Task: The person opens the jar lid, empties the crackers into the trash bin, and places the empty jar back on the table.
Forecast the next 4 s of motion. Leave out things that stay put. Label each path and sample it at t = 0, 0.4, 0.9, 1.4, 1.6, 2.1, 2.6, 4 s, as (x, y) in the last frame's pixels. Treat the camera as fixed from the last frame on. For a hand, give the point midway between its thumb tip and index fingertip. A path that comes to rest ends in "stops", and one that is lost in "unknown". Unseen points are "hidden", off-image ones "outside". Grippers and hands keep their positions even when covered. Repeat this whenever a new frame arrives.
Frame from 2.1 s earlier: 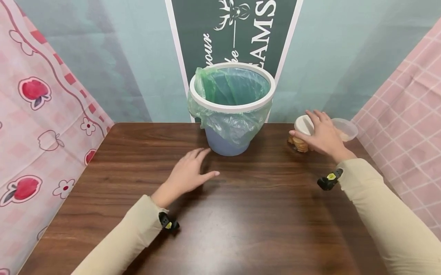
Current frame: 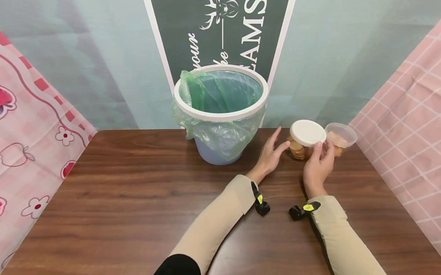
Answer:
clear jar of crackers: (299, 149) (300, 149) (297, 152) (292, 159) (290, 161) (284, 167) (273, 172) (228, 186)
white round jar lid: (308, 132) (308, 131) (304, 135) (298, 142) (296, 146) (291, 153) (280, 158) (226, 174)
left hand: (291, 133) (297, 132) (295, 139) (291, 146) (289, 151) (283, 160) (270, 171) (224, 173)
right hand: (331, 138) (330, 138) (327, 141) (322, 148) (321, 151) (316, 155) (298, 158) (238, 177)

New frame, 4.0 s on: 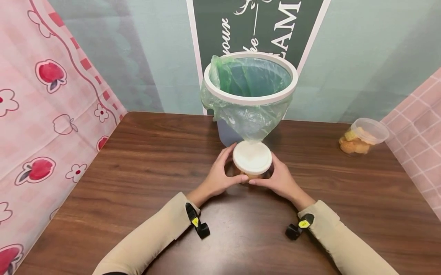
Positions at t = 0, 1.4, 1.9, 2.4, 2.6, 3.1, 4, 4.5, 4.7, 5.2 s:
clear jar of crackers: (249, 173) (240, 172) (241, 169) (242, 169) (242, 169) (241, 169) (241, 170) (242, 170) (242, 170) (244, 161)
white round jar lid: (252, 157) (241, 155) (243, 152) (242, 151) (243, 151) (242, 149) (242, 149) (242, 149) (241, 148) (228, 143)
left hand: (246, 158) (242, 155) (244, 152) (244, 152) (244, 151) (244, 150) (243, 148) (244, 148) (243, 148) (229, 142)
right hand: (260, 165) (249, 164) (249, 161) stops

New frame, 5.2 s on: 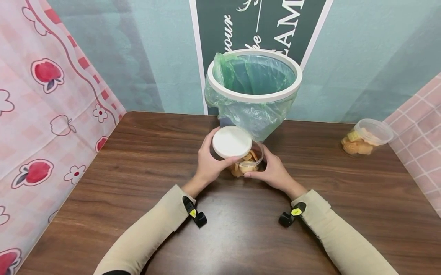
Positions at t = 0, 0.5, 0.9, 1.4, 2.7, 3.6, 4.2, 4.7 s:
white round jar lid: (232, 142) (220, 141) (206, 135) (201, 133) (204, 138) (205, 140) stops
left hand: (233, 141) (219, 139) (206, 134) (202, 133) (205, 136) (207, 138) stops

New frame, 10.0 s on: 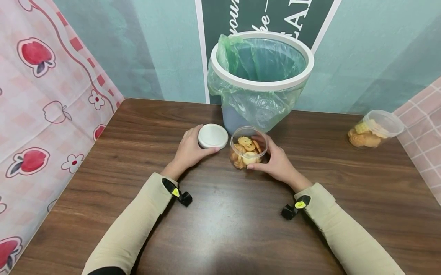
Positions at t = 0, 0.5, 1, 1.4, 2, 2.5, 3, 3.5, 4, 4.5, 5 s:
left hand: (214, 136) (214, 136) (215, 136) (215, 136) (215, 137) (215, 136) (215, 137) (215, 137) (215, 137) (214, 135) (207, 118)

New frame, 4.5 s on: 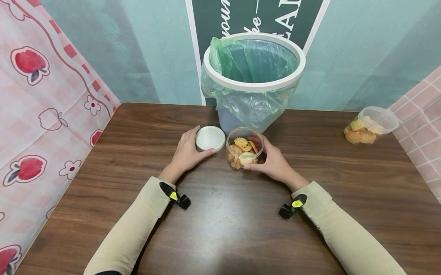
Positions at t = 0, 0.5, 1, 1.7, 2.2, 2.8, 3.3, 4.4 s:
left hand: (211, 137) (202, 120) (187, 84) (187, 58) (201, 60) (208, 62) (213, 63) (212, 64)

